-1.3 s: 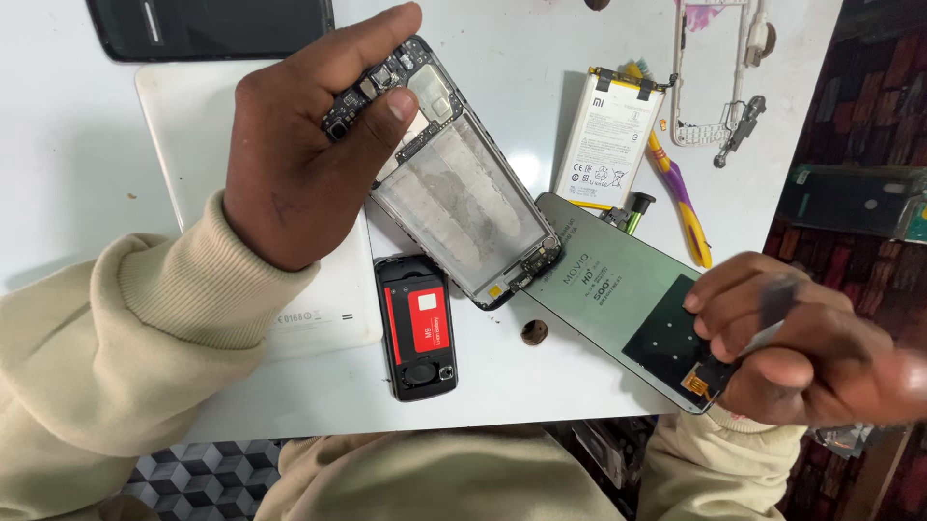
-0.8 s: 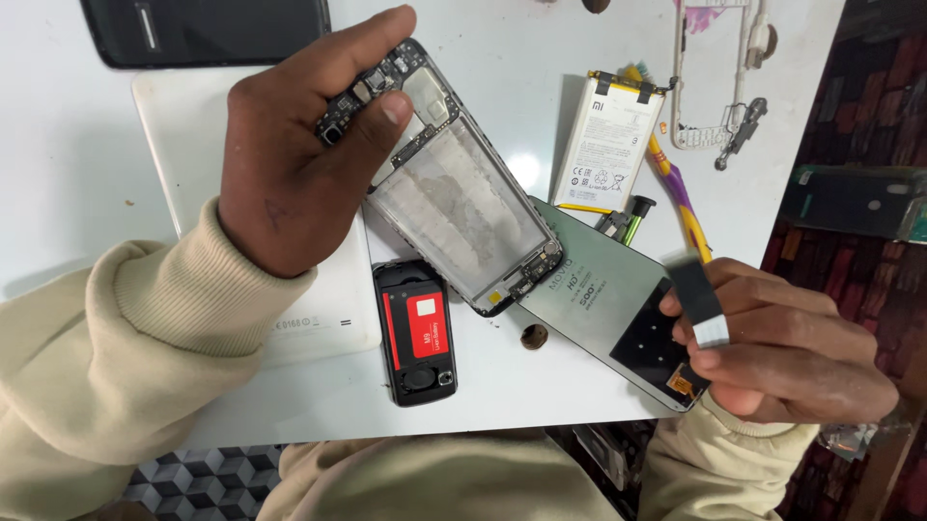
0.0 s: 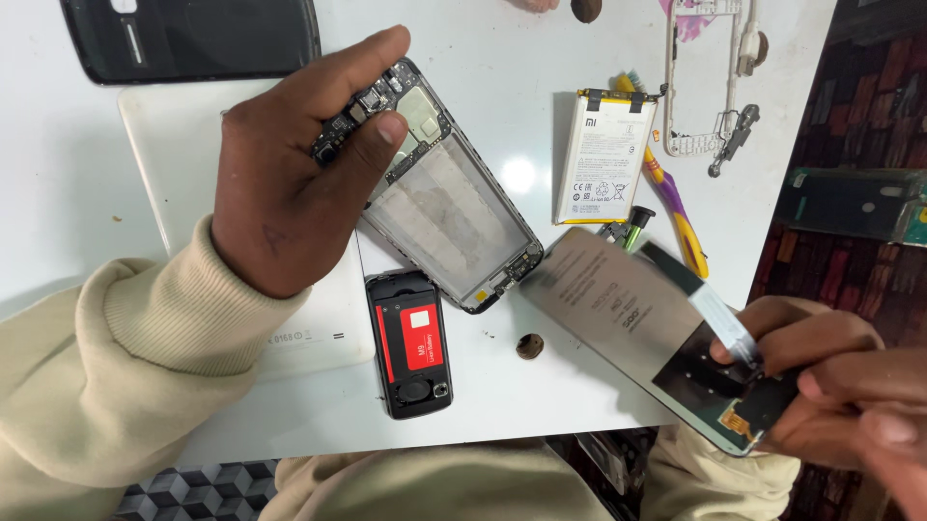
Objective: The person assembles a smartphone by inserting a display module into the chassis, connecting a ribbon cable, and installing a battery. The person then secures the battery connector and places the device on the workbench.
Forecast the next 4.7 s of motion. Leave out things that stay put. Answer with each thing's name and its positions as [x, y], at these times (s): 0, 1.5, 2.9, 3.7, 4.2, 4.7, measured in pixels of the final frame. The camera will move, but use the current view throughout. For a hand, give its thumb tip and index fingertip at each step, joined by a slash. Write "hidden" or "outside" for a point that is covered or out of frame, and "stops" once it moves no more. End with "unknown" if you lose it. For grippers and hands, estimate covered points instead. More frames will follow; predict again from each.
smartphone chassis with exposed motherboard: [432, 191] [431, 199] [439, 208] stops
display panel with ribbon cable: [652, 336] [681, 324] [634, 215] [622, 143] [633, 144] [646, 135]
white Mi battery with yellow edges: [604, 158] [619, 154] [584, 128] stops
left hand: [393, 123]/[388, 45] [402, 133]/[402, 64] [412, 139]/[414, 70] [409, 138]/[410, 68] [407, 142]/[410, 64] [406, 141]/[410, 60]
right hand: [722, 436]/[792, 383] [715, 406]/[741, 407] [586, 331]/[636, 286] [562, 239]/[618, 182] [641, 231]/[648, 150] [651, 178]/[673, 137]

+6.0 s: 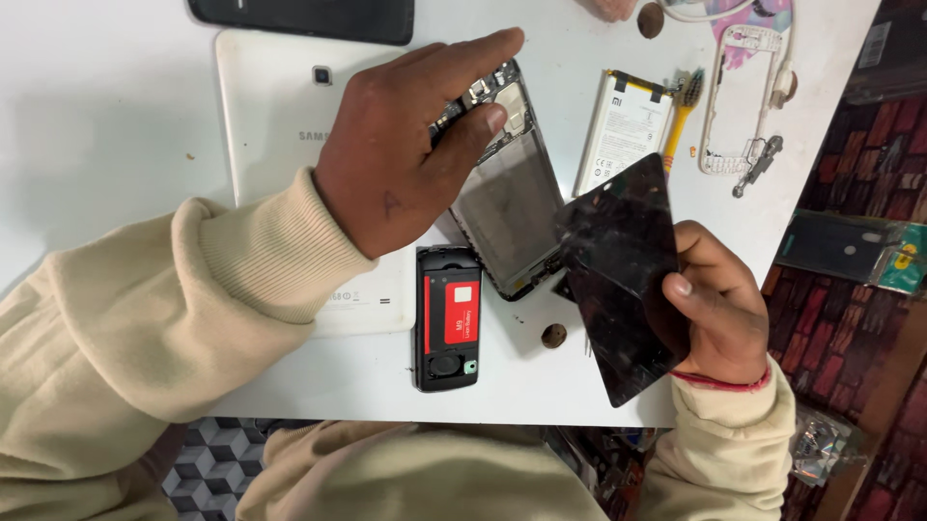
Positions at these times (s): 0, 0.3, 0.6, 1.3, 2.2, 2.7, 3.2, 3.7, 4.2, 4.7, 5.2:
smartphone chassis with exposed motherboard: [500, 185] [502, 189] [504, 189] [502, 189] [505, 189] [505, 189] [511, 191] [517, 186] [521, 171] [531, 165] [526, 155]
display panel with ribbon cable: [626, 278] [658, 266] [650, 268] [633, 268] [641, 266] [633, 269] [576, 265] [566, 253] [549, 252] [546, 247] [546, 241]
left hand: [498, 112]/[507, 43] [493, 116]/[510, 42] [502, 118]/[509, 50] [498, 120]/[511, 47] [496, 116]/[508, 47] [502, 116]/[510, 49] [510, 133]/[528, 60] [540, 169]/[549, 85] [523, 131]/[544, 82] [500, 137]/[555, 106] [496, 142]/[549, 102]
right hand: [677, 273]/[650, 258] [692, 273]/[663, 240] [679, 276]/[655, 246] [668, 270]/[640, 246] [672, 275]/[645, 245] [664, 280]/[642, 256] [615, 288]/[608, 258] [600, 274]/[609, 249] [584, 272]/[593, 246] [575, 259]/[596, 233] [576, 257]/[596, 226]

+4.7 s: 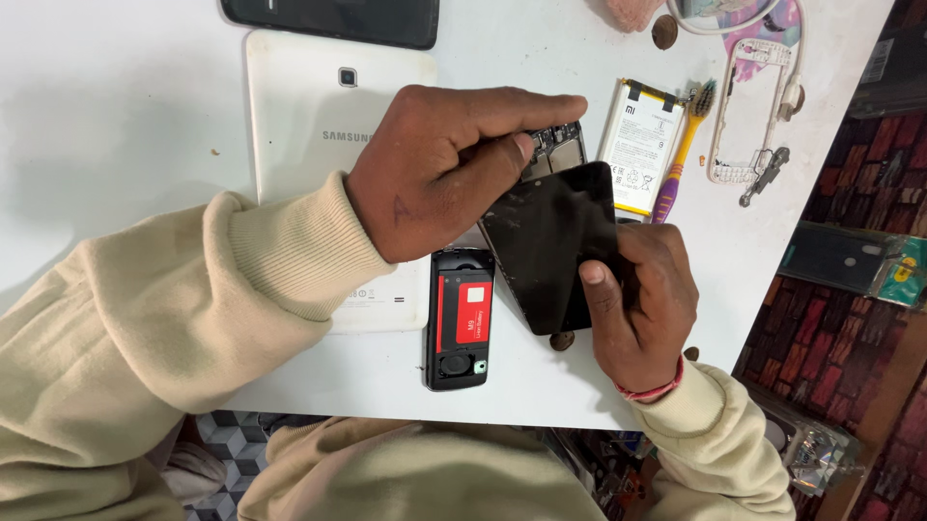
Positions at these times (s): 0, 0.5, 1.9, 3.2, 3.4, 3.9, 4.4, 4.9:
smartphone chassis with exposed motherboard: [547, 166] [543, 156] [542, 207] [539, 246] stops
display panel with ribbon cable: [556, 249] [557, 243] [822, 291] [699, 271] [687, 269] [679, 268] [668, 270] [644, 269]
left hand: [518, 138]/[574, 108] [513, 142]/[568, 105] [514, 127]/[551, 60] [522, 148]/[539, 158] [506, 144]/[539, 166] [487, 148]/[531, 174] [492, 152]/[521, 182] [496, 159]/[504, 205]
right hand: [585, 262]/[607, 237] [587, 260]/[607, 229] [835, 348]/[795, 249] [725, 269]/[683, 244] [724, 262]/[672, 241] [714, 261]/[666, 234] [712, 261]/[659, 240] [701, 270]/[649, 257]

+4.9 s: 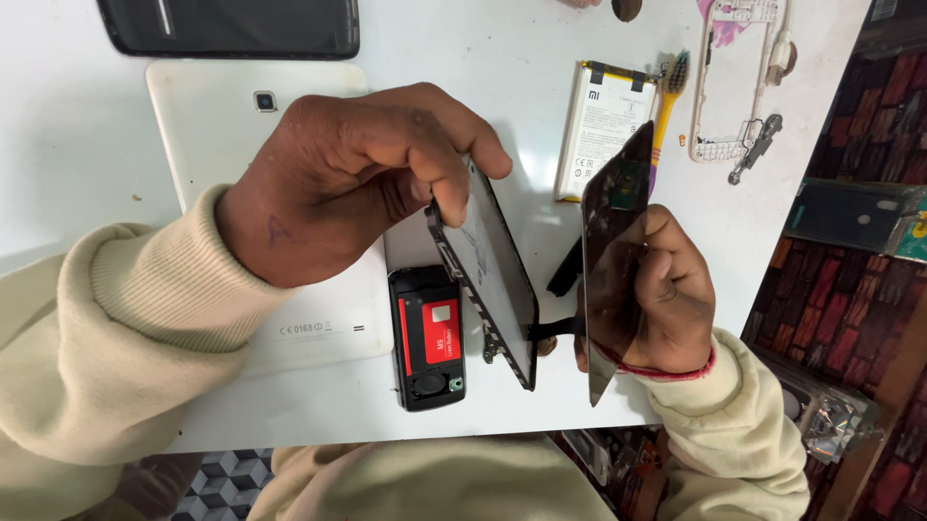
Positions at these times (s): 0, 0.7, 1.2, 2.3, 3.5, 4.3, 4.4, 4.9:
smartphone chassis with exposed motherboard: [484, 269] [497, 283] [504, 284] [510, 260] [492, 237] [528, 243] [529, 243] [545, 250]
display panel with ribbon cable: [614, 263] [539, 251] [531, 266] [583, 262] [567, 238] [518, 238] [512, 238] [482, 237]
left hand: [430, 171]/[438, 223] [440, 177]/[484, 185] [453, 178]/[509, 196] [479, 154]/[496, 115] [454, 162]/[482, 109] [490, 322]/[502, 62] [476, 339]/[510, 77] [488, 336]/[539, 124]
right hand: [671, 262]/[620, 249] [596, 243]/[562, 223] [557, 248]/[545, 189] [579, 343]/[529, 243] [533, 311]/[533, 218] [552, 297]/[540, 185] [565, 293]/[560, 176] [584, 284]/[566, 183]

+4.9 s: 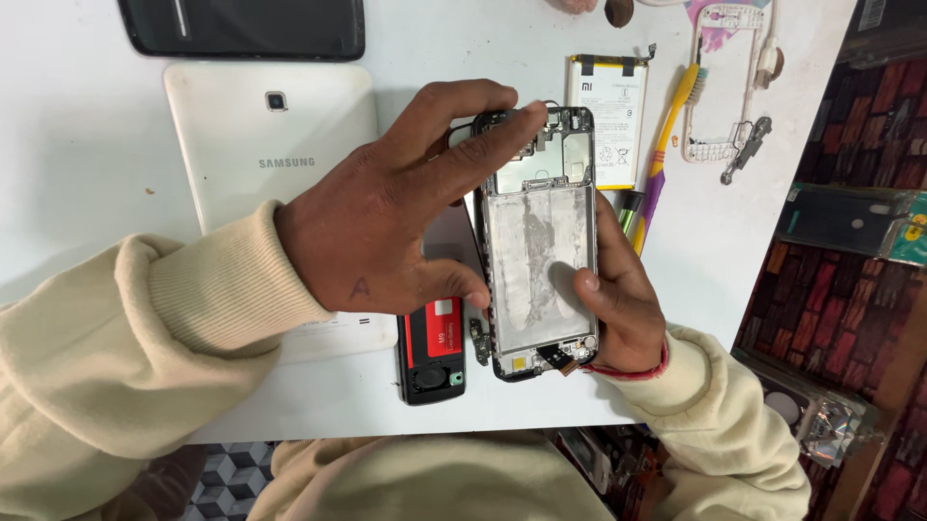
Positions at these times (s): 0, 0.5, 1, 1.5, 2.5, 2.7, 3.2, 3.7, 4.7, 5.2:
smartphone chassis with exposed motherboard: [539, 243] [534, 243] [492, 240] [478, 230] [487, 226] [472, 220] [476, 221] [478, 208] [479, 185] [487, 191]
display panel with ribbon cable: [477, 232] [540, 101] [420, 150] [418, 214] [434, 248] [418, 227] [415, 226] [414, 218] hidden hidden
left hand: [482, 328]/[529, 118] [487, 280]/[510, 82] [467, 166]/[499, 94] [461, 153]/[489, 78] [462, 137]/[480, 70] [453, 138]/[476, 70] [449, 129]/[474, 66] [443, 118]/[463, 45] [455, 165]/[458, 21] [460, 174]/[462, 34]
right hand: [579, 277]/[561, 179] [568, 277]/[564, 166] [542, 289]/[556, 181] [503, 370]/[503, 348] [585, 362]/[636, 393] [580, 385]/[640, 402] [523, 411]/[554, 323] [549, 348]/[545, 263] [569, 309]/[568, 203] [543, 327]/[576, 228]

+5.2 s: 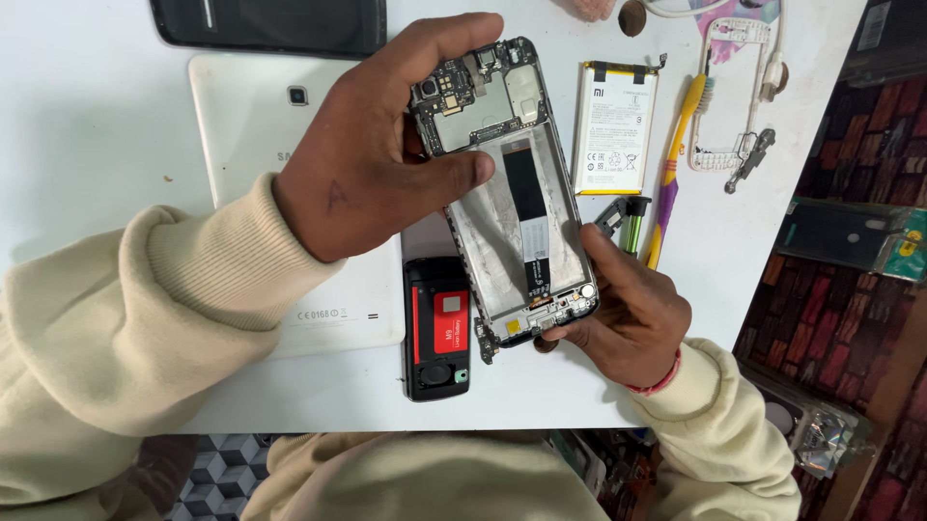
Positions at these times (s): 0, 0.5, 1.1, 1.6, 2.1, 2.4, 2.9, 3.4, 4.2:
smartphone chassis with exposed motherboard: [504, 191] [497, 181] [488, 169] [536, 146] [507, 133] [509, 137] [524, 152] [528, 155] [518, 150]
small charging port circuit board: [487, 344] [487, 344] [487, 344] [487, 344] [515, 309] [533, 287] [523, 278] [519, 277] [528, 279]
left hand: [479, 172]/[488, 37] [487, 157]/outside [490, 161]/outside [516, 216]/[528, 159] [494, 196]/[503, 131] [491, 199]/[487, 76] [500, 208]/[499, 88] [501, 206]/[503, 78] [494, 203]/[495, 67]
right hand: [552, 328]/[589, 230] [550, 316]/[592, 235] [564, 283]/[575, 208] [567, 288]/[602, 206] [499, 332]/[489, 308] [554, 307]/[538, 284] [550, 288]/[548, 280] [522, 292]/[537, 280] [553, 301]/[579, 286]

